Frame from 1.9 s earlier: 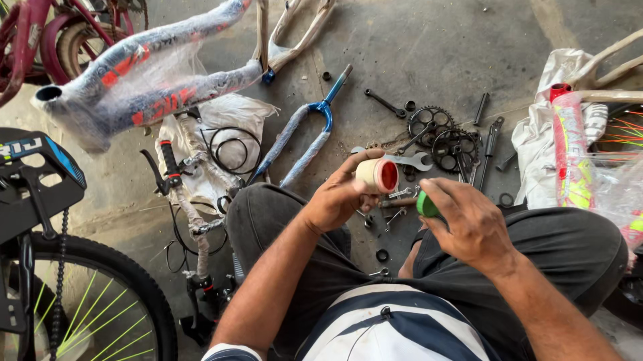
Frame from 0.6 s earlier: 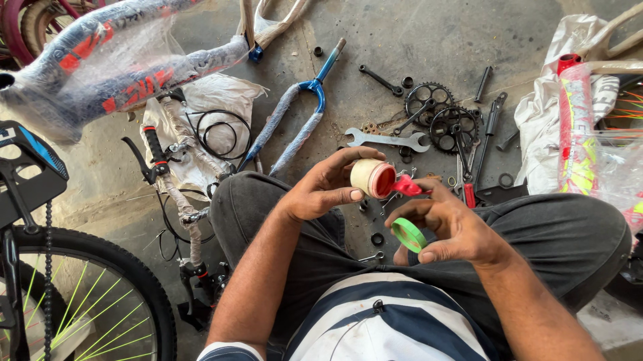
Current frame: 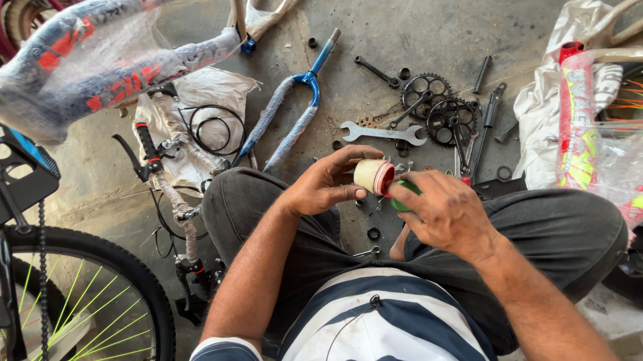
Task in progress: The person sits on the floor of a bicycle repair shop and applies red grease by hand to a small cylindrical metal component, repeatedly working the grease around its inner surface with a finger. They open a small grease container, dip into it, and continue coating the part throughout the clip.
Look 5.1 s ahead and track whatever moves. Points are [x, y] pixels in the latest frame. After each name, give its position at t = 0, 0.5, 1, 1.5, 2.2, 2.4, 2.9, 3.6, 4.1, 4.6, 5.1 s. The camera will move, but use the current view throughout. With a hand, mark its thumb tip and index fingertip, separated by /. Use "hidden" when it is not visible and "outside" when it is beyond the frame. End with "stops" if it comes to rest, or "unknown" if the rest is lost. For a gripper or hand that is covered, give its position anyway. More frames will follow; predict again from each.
small cream grease jar: [373, 176] [378, 176] [373, 141] [410, 166] [411, 165] stops
green jar lid: [404, 195] [404, 180] [389, 144] [414, 161] [416, 160] stops
dark metal bearing cup: hidden hidden hidden hidden [368, 102] [378, 102] [384, 161] [380, 169] [384, 176] [387, 174] [382, 164]
left hand: [366, 197]/[378, 153] [371, 195]/[381, 153] [377, 129]/[368, 103] [362, 158]/[362, 156] [382, 91]/[380, 90] [380, 97]/[376, 97] [374, 166]/[388, 146] [373, 176]/[393, 155] [376, 190]/[385, 161] [378, 186]/[387, 165] [377, 183]/[377, 155]
right hand: [400, 216]/[392, 186] [394, 204]/[434, 146] [383, 167]/[414, 104] [405, 162]/[436, 123] [407, 115]/[423, 89] [416, 141]/[426, 107] [417, 177]/[398, 159] [393, 199]/[403, 170] [400, 215]/[436, 155] [399, 204]/[427, 171] [398, 220]/[428, 152]

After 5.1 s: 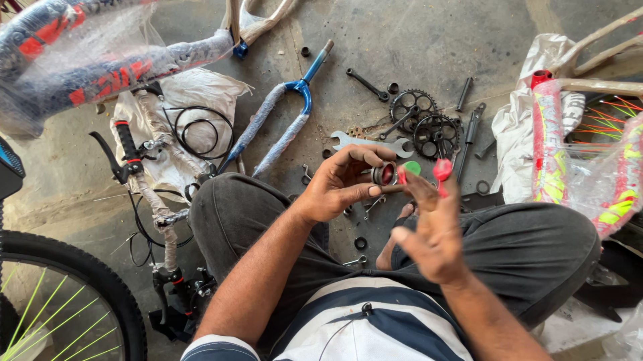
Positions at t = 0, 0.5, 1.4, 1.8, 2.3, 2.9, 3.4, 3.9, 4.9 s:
dark metal bearing cup: [383, 174] [383, 175] [370, 162] [386, 180] [386, 180] [383, 180] [382, 180] [384, 178] [386, 175]
left hand: [377, 193]/[379, 165] [378, 193]/[379, 167] [372, 183]/[366, 160] [380, 195]/[380, 169] [378, 197]/[380, 183] [377, 196]/[377, 173] [376, 193]/[379, 172] [378, 193]/[377, 171] [376, 192]/[373, 182]
right hand: [397, 230]/[429, 164] [395, 218]/[419, 182] [386, 222]/[415, 183] [396, 204]/[396, 178] [392, 217]/[420, 178] [389, 220]/[419, 186] [396, 232]/[426, 166] [382, 221]/[407, 186] [384, 223]/[422, 179]

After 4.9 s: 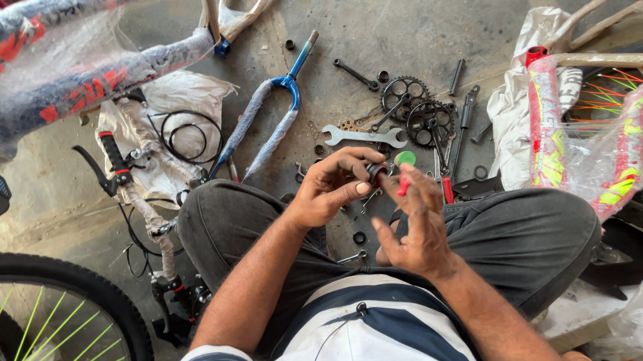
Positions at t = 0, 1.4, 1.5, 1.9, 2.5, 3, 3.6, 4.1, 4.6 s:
left hand: [366, 190]/[363, 180] [367, 189]/[364, 162] [365, 186]/[361, 159] [368, 189]/[365, 160] [370, 193]/[371, 165] [369, 190]/[371, 165] [365, 196]/[369, 171] [368, 198]/[371, 177] [363, 180]/[371, 152]
right hand: [377, 221]/[412, 176] [398, 234]/[416, 161] [400, 235]/[416, 161] [391, 229]/[391, 171] [395, 216]/[392, 185] [402, 210]/[386, 196] [399, 235]/[425, 169] [387, 222]/[414, 179] [446, 234]/[429, 162]

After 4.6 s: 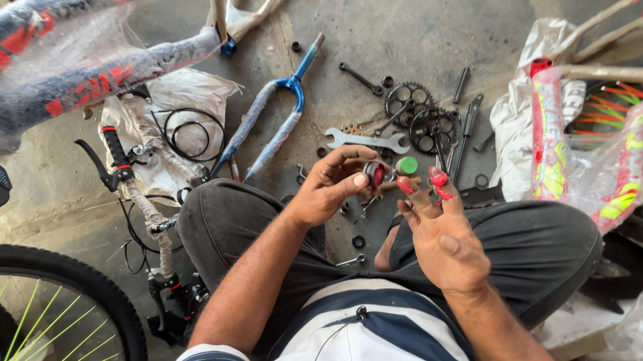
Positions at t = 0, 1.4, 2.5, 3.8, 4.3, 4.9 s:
dark metal bearing cup: [374, 174] [369, 182] [370, 173] [375, 175] [381, 184] [345, 158]
left hand: [366, 185]/[374, 157] [360, 165]/[381, 170] [362, 178]/[377, 158] [365, 188]/[373, 162] [371, 194]/[380, 168] [352, 167]/[352, 154]
right hand: [447, 243]/[432, 169] [390, 227]/[425, 168] [405, 243]/[436, 160] [454, 229]/[437, 158] [426, 234]/[453, 149] [428, 149]/[477, 96]

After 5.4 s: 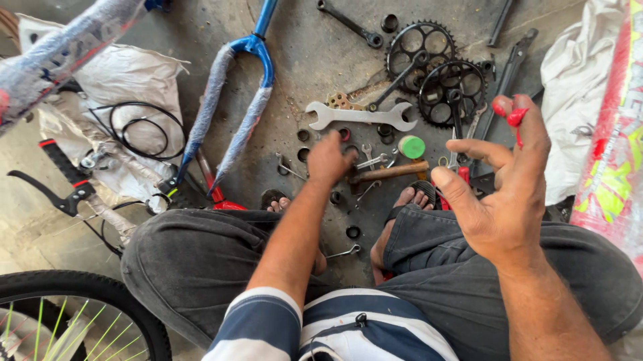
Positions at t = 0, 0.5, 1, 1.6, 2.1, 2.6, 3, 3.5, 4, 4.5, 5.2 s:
grey metal bearing cup: [351, 152] [351, 137] [328, 232] [317, 235] [321, 245] [328, 273] [324, 277] [330, 270] [326, 265] [329, 270] [310, 250]
left hand: [358, 147]/[340, 129] [360, 121]/[357, 120] [307, 236]/[321, 208] [310, 252]/[315, 216] [314, 263]/[323, 223] [316, 281]/[332, 253] [318, 288]/[320, 267] [320, 281]/[319, 269] [321, 280]/[307, 258] [319, 282]/[315, 268] [312, 270]/[299, 249]
right hand: [438, 173]/[518, 110] [437, 186]/[490, 99] [366, 303]/[405, 267] [348, 288]/[365, 275] [363, 266]/[337, 266] [343, 281]/[344, 307] [347, 299]/[373, 259] [345, 293]/[363, 294] [337, 316]/[367, 294] [343, 291]/[367, 301] [338, 301]/[355, 295]

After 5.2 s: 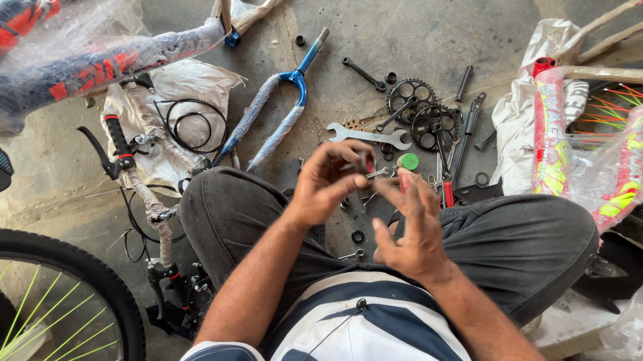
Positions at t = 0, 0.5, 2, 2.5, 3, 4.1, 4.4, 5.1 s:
grey metal bearing cup: [365, 162] [373, 167] [378, 177] [371, 167] [365, 174] [372, 169] [371, 169] [365, 178]
left hand: [362, 183]/[357, 162] [369, 185]/[362, 165] [367, 193]/[366, 178] [360, 174]/[368, 152] [352, 157]/[376, 168] [364, 182]/[375, 155] [359, 171]/[374, 153] [354, 160]/[373, 171]
right hand: [376, 222]/[406, 174] [367, 226]/[386, 160] [378, 221]/[408, 167] [437, 234]/[429, 160] [365, 229]/[398, 179] [452, 227]/[423, 161] [404, 233]/[432, 155] [384, 231]/[414, 165]

